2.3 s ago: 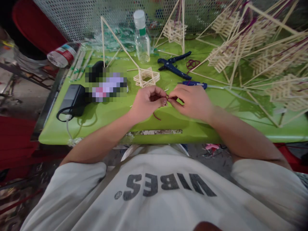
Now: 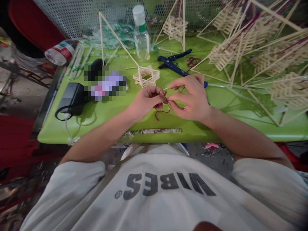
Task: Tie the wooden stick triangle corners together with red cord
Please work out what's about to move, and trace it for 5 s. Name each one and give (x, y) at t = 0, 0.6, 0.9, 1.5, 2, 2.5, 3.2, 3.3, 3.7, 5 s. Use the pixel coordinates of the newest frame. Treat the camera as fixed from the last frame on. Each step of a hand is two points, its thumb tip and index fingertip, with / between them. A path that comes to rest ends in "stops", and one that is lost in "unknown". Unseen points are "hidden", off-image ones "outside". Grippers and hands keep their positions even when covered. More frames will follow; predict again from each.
small wooden stick triangle: (167, 105) (167, 105) (167, 104) (164, 100) (166, 105) (166, 102) (167, 102) (167, 102) (166, 102) (163, 98)
second red cord piece: hidden hidden hidden hidden hidden hidden hidden hidden (169, 98) (173, 104)
left hand: (168, 100)/(163, 98) (170, 104)/(163, 98) (172, 106)/(161, 98) (164, 101)/(161, 98) (162, 100)/(164, 100) (169, 95)/(163, 93) (173, 99)/(165, 97) (172, 101)/(165, 97) (167, 104)/(167, 96) (163, 99)/(166, 99)
right hand: (166, 103)/(167, 103) (171, 97)/(166, 91) (169, 97)/(169, 98) (172, 98)/(169, 100) (167, 101)/(165, 99) (171, 96)/(170, 99) (170, 97)/(170, 100) (169, 97)/(171, 100) (167, 92)/(174, 96) (166, 96)/(169, 96)

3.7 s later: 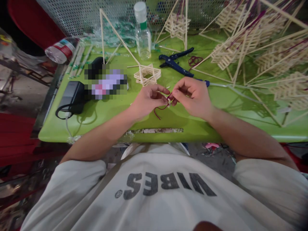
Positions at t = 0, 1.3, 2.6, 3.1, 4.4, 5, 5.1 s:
small wooden stick triangle: (167, 101) (164, 97) (163, 94) stops
second red cord piece: (171, 97) (174, 103) (166, 103) (170, 103) (172, 93) stops
left hand: (168, 104)/(168, 95) (164, 99)/(167, 98) (160, 94)/(166, 93) (160, 92)/(165, 92) (168, 95)/(164, 96) stops
right hand: (169, 91)/(175, 95) (167, 95)/(171, 96) (170, 99)/(168, 99) (163, 101)/(166, 90) (166, 96)/(171, 97) (172, 94)/(173, 97) (173, 95)/(174, 98)

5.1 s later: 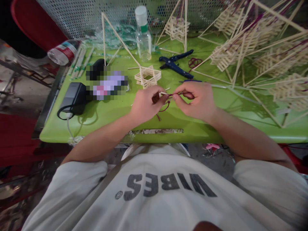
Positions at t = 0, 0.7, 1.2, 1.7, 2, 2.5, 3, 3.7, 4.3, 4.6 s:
small wooden stick triangle: (166, 94) (166, 96) (169, 103) (169, 103) (168, 102) (166, 101) (166, 100) (164, 100) stops
red cord: (161, 110) (162, 111) (164, 114) (164, 115) (165, 115) (164, 119) stops
left hand: (167, 96)/(165, 96) (165, 98)/(167, 97) (177, 101)/(170, 103) (171, 101)/(169, 103) (168, 102)/(168, 102) (167, 102)/(166, 103) (167, 101)/(166, 103) (164, 98)/(167, 101) stops
right hand: (173, 96)/(174, 99) (169, 91)/(175, 94) (169, 96)/(173, 98) (170, 104)/(176, 102) (167, 103)/(176, 103) (169, 102)/(173, 103) (173, 103)/(172, 104) (171, 99)/(172, 99) stops

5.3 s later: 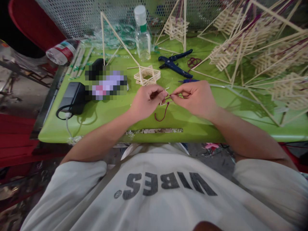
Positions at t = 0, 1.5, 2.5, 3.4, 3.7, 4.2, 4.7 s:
small wooden stick triangle: (164, 98) (166, 98) (166, 98) (165, 91) (161, 86) (166, 90) (166, 86)
red cord: (162, 117) (159, 115) (159, 115) (162, 111) (161, 103) (164, 102) (162, 100)
left hand: (169, 93)/(165, 101) (176, 98)/(164, 101) (176, 98)/(163, 101) (172, 91)/(165, 95) (167, 87)/(164, 88) (169, 92)/(166, 91) (167, 87)/(163, 91)
right hand: (169, 97)/(173, 101) (170, 99)/(174, 101) (169, 100)/(176, 103) (173, 97)/(177, 102) (173, 101)/(182, 106) (174, 93)/(173, 91) (179, 88)/(185, 87)

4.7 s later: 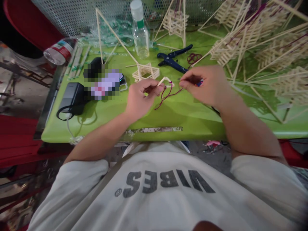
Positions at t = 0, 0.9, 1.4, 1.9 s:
small wooden stick triangle: (165, 84) (144, 51) (97, 104) (96, 130)
red cord: (161, 98) (146, 81) (114, 113) (102, 126)
second red cord piece: (173, 94) (197, 78) (187, 76) (186, 78)
blue hot glue gun: (200, 82) (217, 71) (203, 66) (204, 67)
left hand: (165, 85)/(162, 89) (144, 55)/(139, 61) (93, 105)/(95, 107) (91, 131)/(97, 133)
right hand: (178, 86)/(184, 85) (225, 52)/(237, 64) (191, 88)/(202, 85) (191, 86)/(203, 86)

